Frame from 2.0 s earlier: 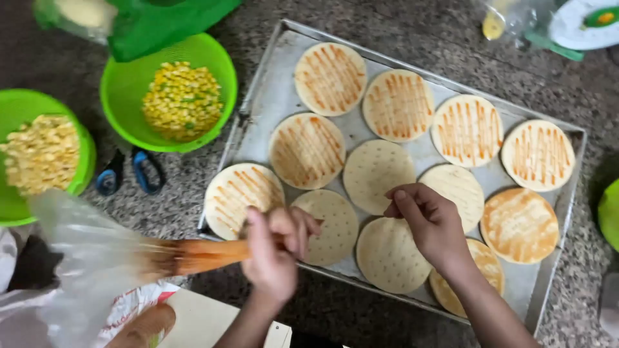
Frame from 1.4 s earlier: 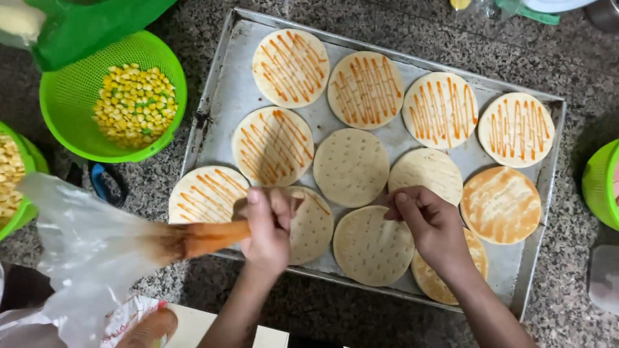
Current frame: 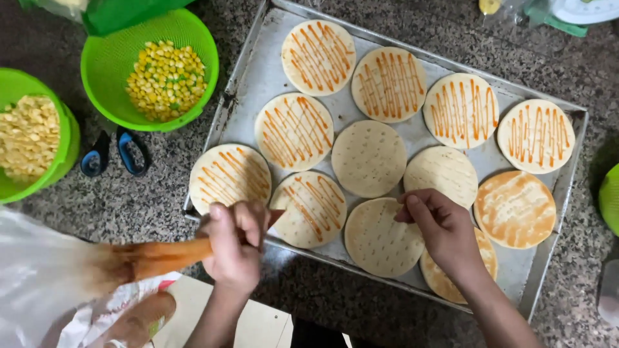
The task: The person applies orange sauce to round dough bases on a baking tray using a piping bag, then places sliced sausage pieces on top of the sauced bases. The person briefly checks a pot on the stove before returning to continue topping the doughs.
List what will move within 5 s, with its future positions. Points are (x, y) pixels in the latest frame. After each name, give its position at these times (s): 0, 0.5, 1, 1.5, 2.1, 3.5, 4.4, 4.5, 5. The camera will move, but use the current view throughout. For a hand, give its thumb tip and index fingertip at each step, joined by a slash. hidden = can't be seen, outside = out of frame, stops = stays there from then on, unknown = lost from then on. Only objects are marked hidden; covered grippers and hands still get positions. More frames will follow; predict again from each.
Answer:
piping bag of orange sauce: (140, 261) (146, 277) (263, 254) (335, 244) (258, 247) (259, 280) (458, 257) (458, 257) (349, 233)
left hand: (218, 207)/(246, 246) (220, 227)/(258, 260) (318, 225)/(365, 262) (410, 221)/(409, 253) (352, 235)/(338, 225) (327, 246)/(343, 281) (534, 258)/(522, 295) (542, 264)/(523, 298) (431, 240)/(413, 240)
right hand: (412, 199)/(398, 201) (417, 201)/(403, 204) (472, 219)/(456, 220) (500, 241)/(486, 240) (496, 240)/(480, 237) (490, 246)/(474, 243) (556, 280)/(540, 280) (557, 281)/(540, 280) (563, 278)/(544, 273)

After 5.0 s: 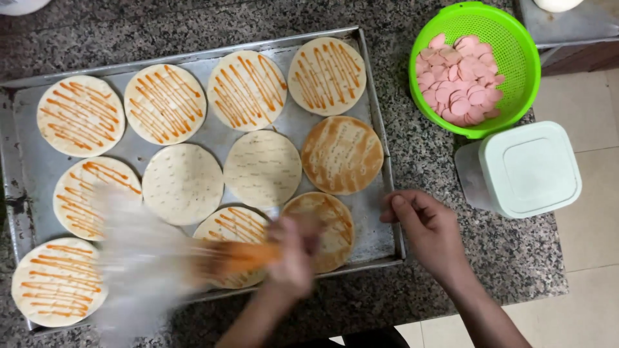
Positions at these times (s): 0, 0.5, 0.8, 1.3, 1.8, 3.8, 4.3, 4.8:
piping bag of orange sauce: (203, 261) (233, 295) (220, 300) (191, 303) (177, 305) (202, 166) (212, 167) (180, 161)
left hand: (288, 222)/(288, 226) (313, 260)/(325, 297) (310, 266)/(314, 304) (278, 266)/(299, 294) (264, 265)/(278, 294) (315, 157)/(325, 181) (313, 150)/(322, 186) (283, 143)/(310, 183)
right hand: (397, 201)/(386, 203) (392, 206)/(382, 207) (390, 207)/(381, 209) (392, 203)/(381, 204) (422, 180)/(417, 170) (404, 177)/(390, 163) (403, 178)/(393, 160) (404, 178)/(394, 158)

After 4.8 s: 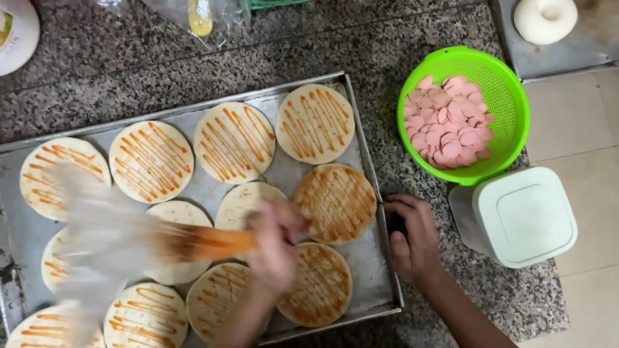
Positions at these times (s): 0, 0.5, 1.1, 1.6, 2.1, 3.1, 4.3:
piping bag of orange sauce: (164, 242) (102, 264) (147, 247) (169, 260) (146, 275) (51, 286) outside
left hand: (271, 211)/(301, 246) (189, 218)/(240, 236) (235, 206)/(255, 232) (250, 234)/(245, 229) (244, 239)/(253, 268) (183, 254)/(210, 269) (123, 214)/(147, 239)
right hand: (397, 235)/(386, 207) (395, 236)/(386, 206) (392, 233)/(387, 205) (391, 231)/(387, 204) (389, 232)/(385, 204) (393, 239)/(386, 208) (289, 241)/(285, 237)

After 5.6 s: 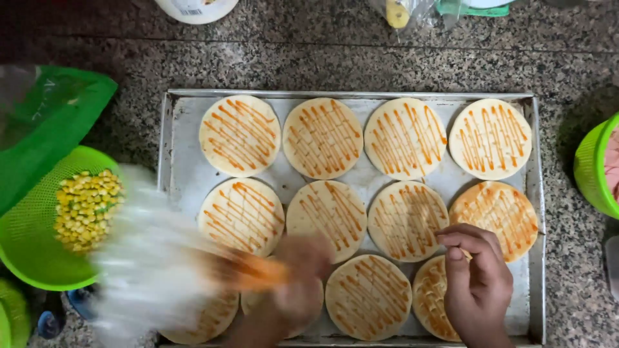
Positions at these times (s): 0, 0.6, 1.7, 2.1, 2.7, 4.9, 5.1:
piping bag of orange sauce: (198, 266) (193, 267) (216, 189) (133, 214) (205, 273) outside outside
left hand: (301, 250)/(296, 237) (292, 240)/(294, 277) (308, 171)/(320, 203) (191, 180)/(239, 210) outside outside outside
right hand: (457, 246)/(442, 241) (445, 249)/(432, 244) (461, 248)/(446, 244) (466, 254)/(450, 245) outside unknown

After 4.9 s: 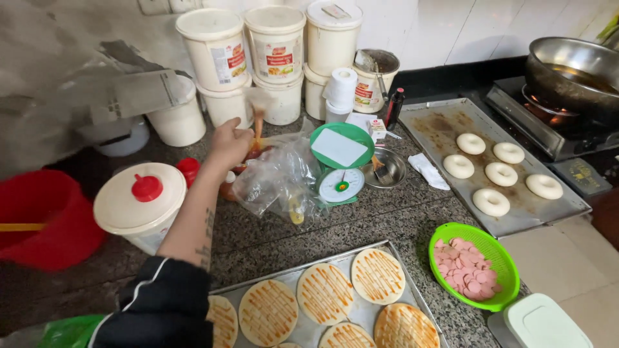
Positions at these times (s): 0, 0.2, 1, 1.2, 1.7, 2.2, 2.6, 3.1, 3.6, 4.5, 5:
piping bag of orange sauce: (257, 124) (269, 139) stops
pale green container lid: (547, 325) (547, 325) (547, 325) (546, 333) outside outside outside (458, 261) (410, 218) (438, 226) (438, 226)
clear plastic container: (503, 331) (503, 331) (503, 331) (503, 331) outside outside outside outside outside outside outside
green colander of sausage slices: (473, 266) (473, 266) (473, 266) (473, 266) (473, 266) (473, 266) (473, 266) (473, 266) (473, 266) (470, 270) (502, 291)
left hand: (251, 131)/(238, 121) (282, 159)/(279, 142) outside outside/(536, 324) outside outside outside (426, 245)/(423, 241) (387, 219)/(386, 217) (442, 276)/(423, 267) (473, 296)/(465, 282)

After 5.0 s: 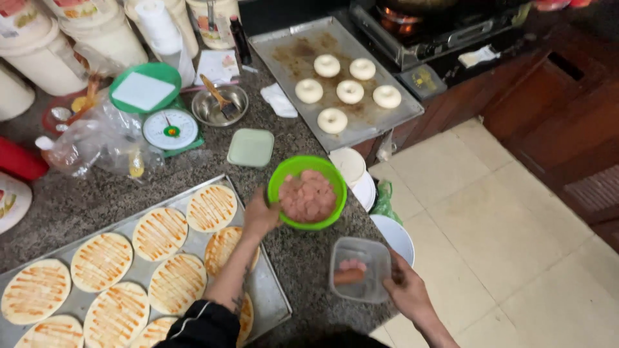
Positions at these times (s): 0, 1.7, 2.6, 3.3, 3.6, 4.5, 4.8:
left hand: (277, 202)/(275, 192) outside/(422, 319) unknown

